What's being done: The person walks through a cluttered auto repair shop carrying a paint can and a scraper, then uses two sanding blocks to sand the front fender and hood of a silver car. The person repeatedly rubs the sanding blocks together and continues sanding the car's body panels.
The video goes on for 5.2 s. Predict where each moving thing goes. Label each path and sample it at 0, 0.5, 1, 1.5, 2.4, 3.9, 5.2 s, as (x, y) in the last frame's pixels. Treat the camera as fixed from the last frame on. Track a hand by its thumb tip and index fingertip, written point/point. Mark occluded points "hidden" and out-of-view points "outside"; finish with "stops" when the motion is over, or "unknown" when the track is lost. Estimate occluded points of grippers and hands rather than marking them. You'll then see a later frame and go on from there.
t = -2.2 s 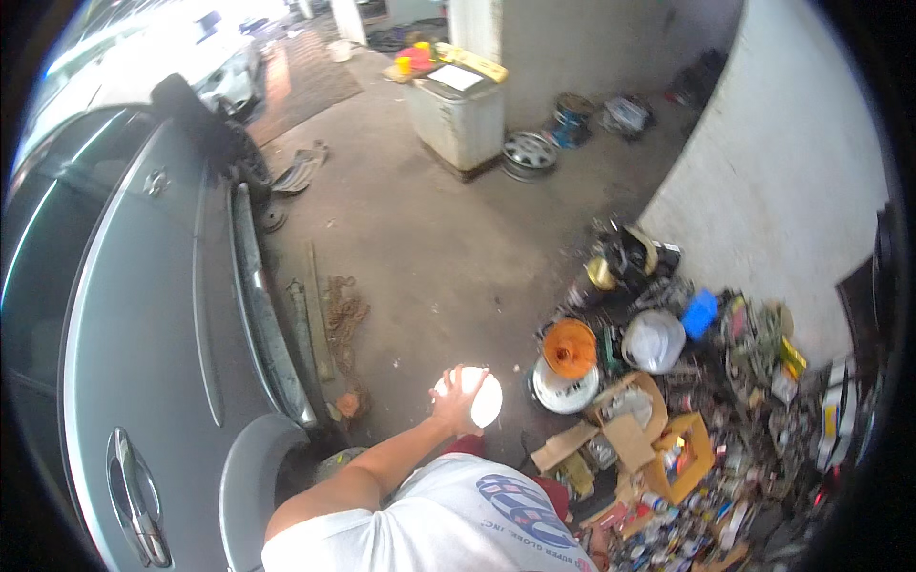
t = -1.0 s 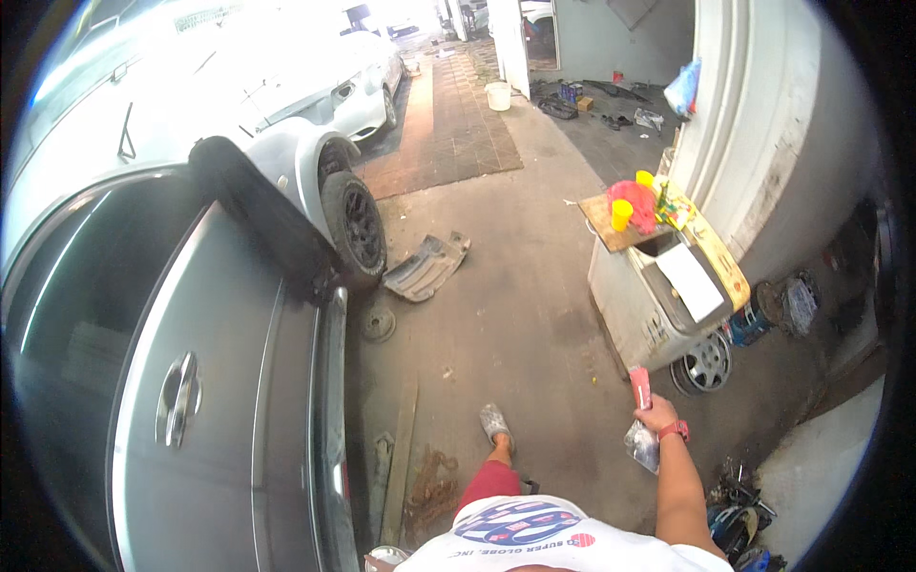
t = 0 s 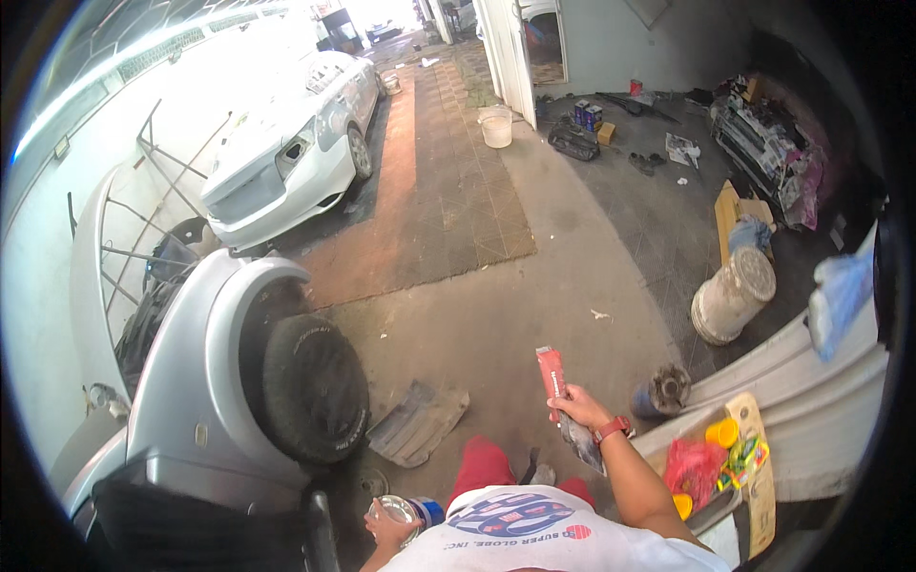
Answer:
blue paint can: (409, 516) (388, 390) (388, 253) (381, 217) (381, 120) (399, 76) (400, 59)
round metal can lid: (394, 518) (384, 391) (377, 255) (380, 217) (375, 120) (394, 77) (397, 59)
red hardener tube: (552, 376) (601, 347) (554, 228) (497, 130) (469, 96) (454, 52) (440, 41)
flat metal putty scraper: (581, 442) (652, 353) (554, 244) (502, 144) (471, 102) (455, 56) (443, 42)
left hand: (421, 524)/(370, 502) (416, 386)/(372, 377) (396, 255)/(359, 252) (396, 209)/(366, 215) (385, 121)/(365, 119) (402, 75)/(388, 78) (404, 57)/(393, 61)
right hand: (550, 402)/(553, 402) (598, 349)/(606, 362) (543, 229)/(550, 242) (493, 134)/(500, 140) (465, 96)/(472, 101) (452, 53)/(455, 55) (439, 41)/(442, 43)

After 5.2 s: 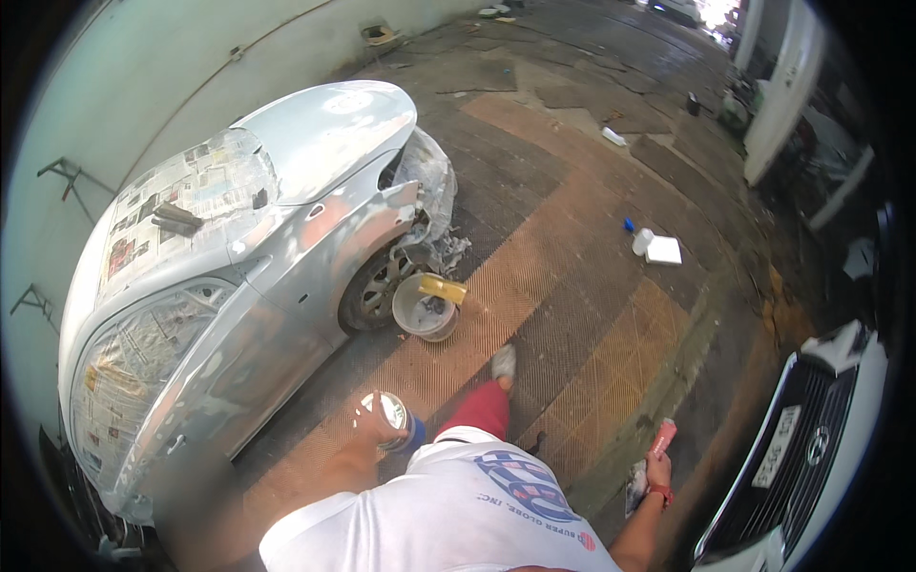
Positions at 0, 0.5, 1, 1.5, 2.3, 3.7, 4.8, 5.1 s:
blue paint can: (395, 425) (451, 302) (493, 191) (494, 176) (417, 59) (293, 85) (237, 108) (234, 114)
round metal can lid: (382, 416) (441, 288) (486, 178) (485, 156) (411, 51) (285, 77) (232, 104) (230, 110)
red hardener tube: (663, 438) (674, 294) (661, 196) (610, 113) (507, 60) (350, 54) (287, 78) (269, 83)
flat metal putty scraper: (635, 486) (669, 330) (666, 216) (619, 126) (517, 63) (361, 52) hidden hidden
left hand: (408, 438)/(374, 392) (468, 302)/(428, 270) (508, 189)/(467, 170) (507, 158)/(468, 163) (427, 55)/(401, 51) (297, 77)/(276, 84) (240, 101)/(225, 110) (238, 106)/(224, 115)
right hand: (651, 453)/(649, 456) (644, 340)/(648, 358) (657, 196)/(667, 211) (606, 115)/(615, 122) (503, 60)/(514, 64) (351, 54)/(357, 55) (288, 78)/(293, 78) (271, 81)/(274, 82)

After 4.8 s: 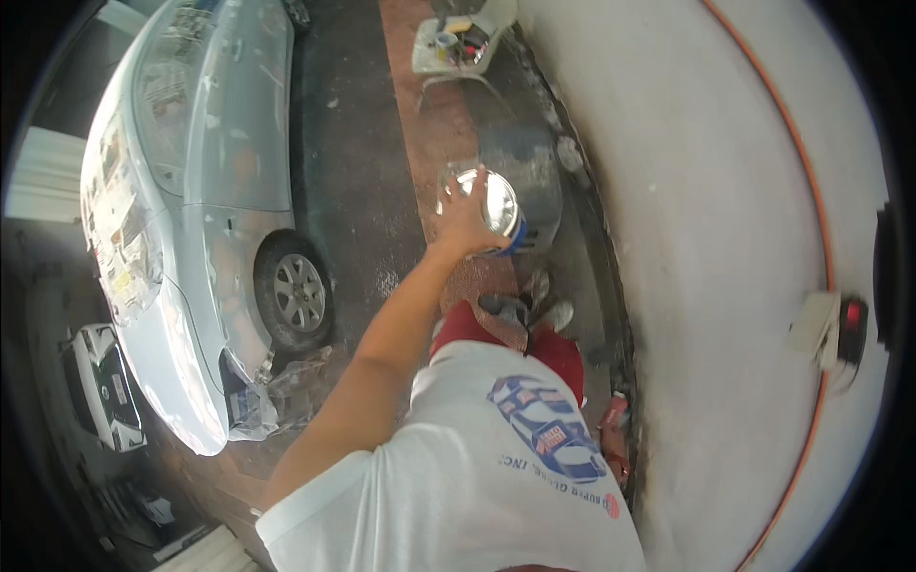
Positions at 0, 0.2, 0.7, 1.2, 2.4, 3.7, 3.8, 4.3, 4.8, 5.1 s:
blue paint can: (495, 219) (516, 190) (533, 185) stops
round metal can lid: (484, 204) (516, 179) (542, 179) (482, 136) (503, 137) (507, 153) (489, 149) (438, 211) (444, 200) (444, 200)
red hardener tube: (615, 412) (665, 349) (616, 418) (575, 430) (506, 255) (492, 119) (463, 123) (408, 206) (471, 168) (462, 179)
flat metal putty scraper: hidden hidden hidden hidden (502, 322) (491, 370) (492, 370) (502, 349) (498, 334) (455, 259)
left hand: (499, 246)/(474, 165) (540, 217)/(515, 147) (557, 213)/(542, 147) (462, 115)/(493, 131) (471, 212)/(489, 228) (487, 136)/(484, 134) (465, 140)/(462, 141) (425, 216)/(420, 219) (475, 176)/(475, 178) (466, 187)/(468, 190)
right hand: (597, 418)/(600, 423) (655, 365)/(653, 367) (598, 423)/(602, 432) (552, 432)/(557, 445) (498, 276)/(519, 271) (500, 320)/(505, 335) (501, 318)/(505, 334) (501, 302)/(506, 320) (509, 290)/(505, 308) (476, 229)/(472, 239)

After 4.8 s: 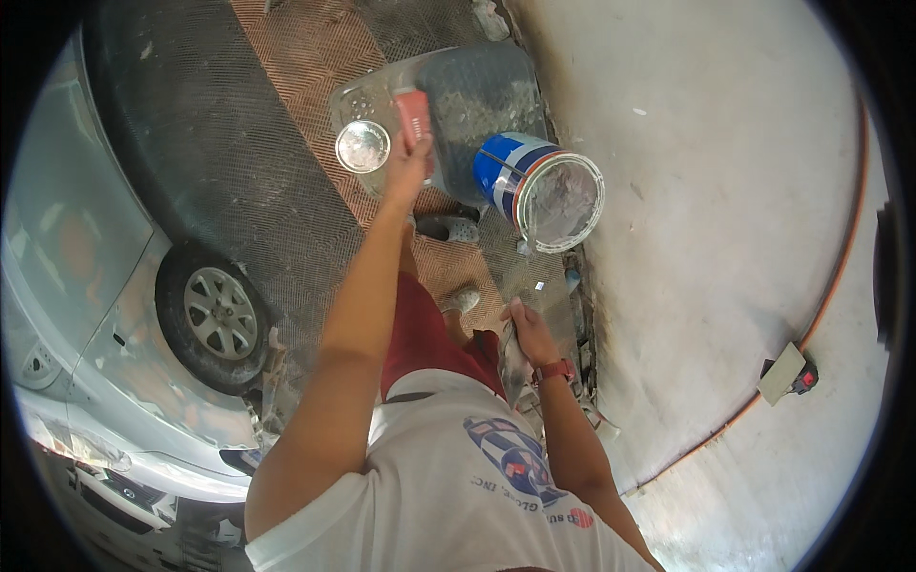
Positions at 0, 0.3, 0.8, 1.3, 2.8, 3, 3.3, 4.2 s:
red hardener tube: (415, 123) (408, 150) (350, 228) (434, 130) (471, 147) stops
flat metal putty scraper: hidden hidden hidden (636, 142) (492, 457) (462, 469) (453, 499) (409, 547)
flat metal putty scraper: (512, 360) (463, 328) (445, 208) (578, 143) (532, 398) (543, 423) (479, 487) (408, 561)
left hand: (423, 135)/(419, 132) (418, 163)/(415, 158) (351, 225)/(368, 216) (435, 150)/(428, 140) (485, 466)/(483, 446) (455, 474)/(443, 465) (443, 506)/(434, 498) (412, 552)/(400, 546)
right hand: (511, 305)/(504, 315) (483, 283)/(468, 278) (480, 214)/(483, 193) (607, 182)/(619, 167) (560, 402)/(538, 380) (557, 434)/(557, 407) (485, 495)/(493, 481) (404, 563)/(397, 566)

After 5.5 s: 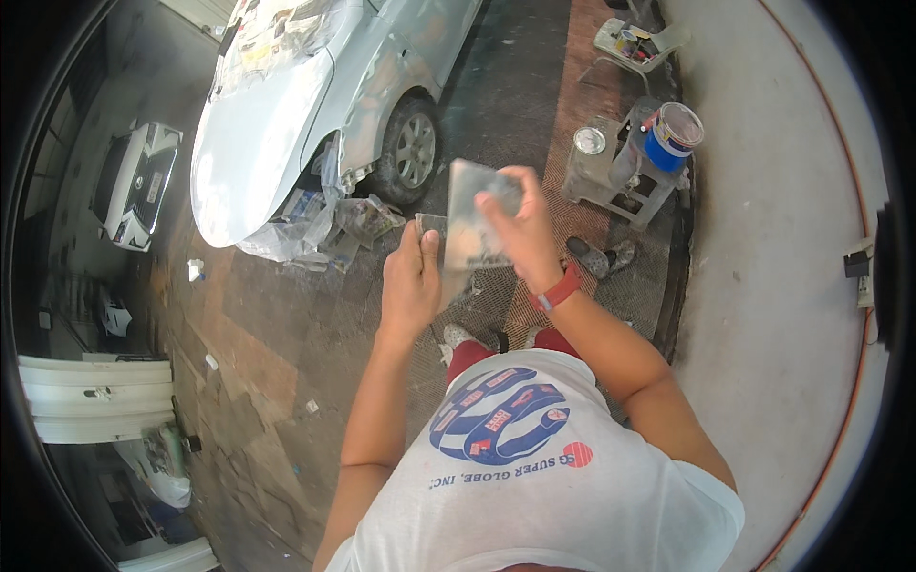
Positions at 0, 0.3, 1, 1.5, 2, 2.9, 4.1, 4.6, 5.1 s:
flat metal putty scraper: (437, 257) (446, 317) (462, 308) (428, 281) (412, 251) (430, 271) (418, 245) (468, 214) (484, 106)
flat metal putty scraper: (479, 216) (471, 247) (470, 232) (474, 244) (469, 220) (434, 234) (479, 214) (438, 192) (403, 137)
left hand: (433, 234)/(430, 241) (442, 245)/(438, 255) (451, 240)/(445, 257) (403, 233)/(432, 214) (447, 257)/(423, 215) (436, 260)/(428, 248) (422, 236)/(396, 217) (422, 203)/(432, 193) (397, 144)/(401, 139)
right hand: (477, 199)/(490, 183) (461, 229)/(473, 203) (466, 209)/(477, 179) (466, 217)/(474, 189) (463, 195)/(472, 177) (438, 215)/(446, 187) (497, 194)/(497, 179) (497, 188)/(492, 180) (483, 99)/(499, 89)

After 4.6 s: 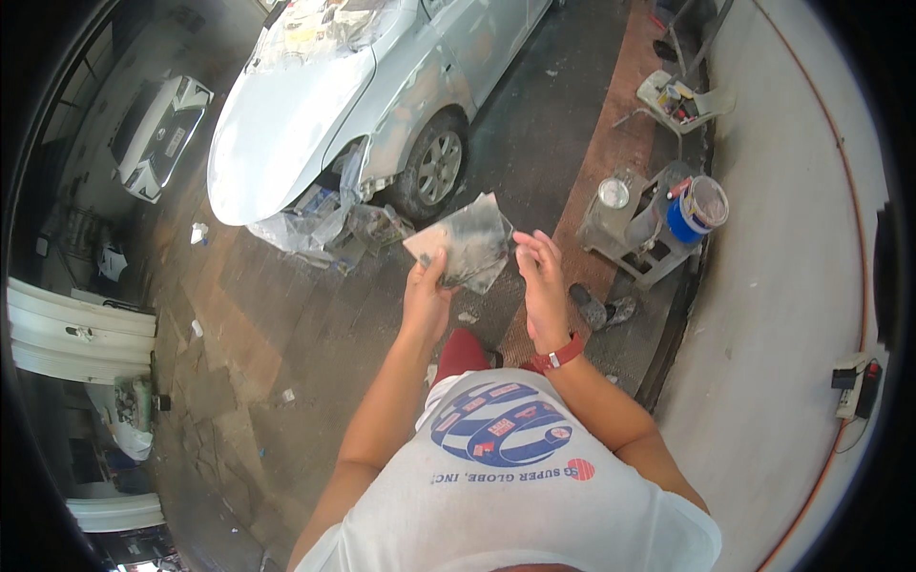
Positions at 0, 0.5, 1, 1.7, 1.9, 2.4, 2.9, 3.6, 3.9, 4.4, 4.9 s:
flat metal putty scraper: (484, 269) (522, 153) (510, 58) outside outside outside outside outside outside outside outside
flat metal putty scraper: (458, 240) (433, 167) (464, 70) outside outside outside outside outside outside outside outside
left hand: (440, 250)/(452, 238) (426, 174)/(430, 167) (470, 68)/(476, 75) outside outside outside outside outside outside outside outside
right hand: (518, 250)/(514, 238) (523, 147)/(540, 138) (500, 58)/(513, 54) outside outside outside outside outside outside outside outside

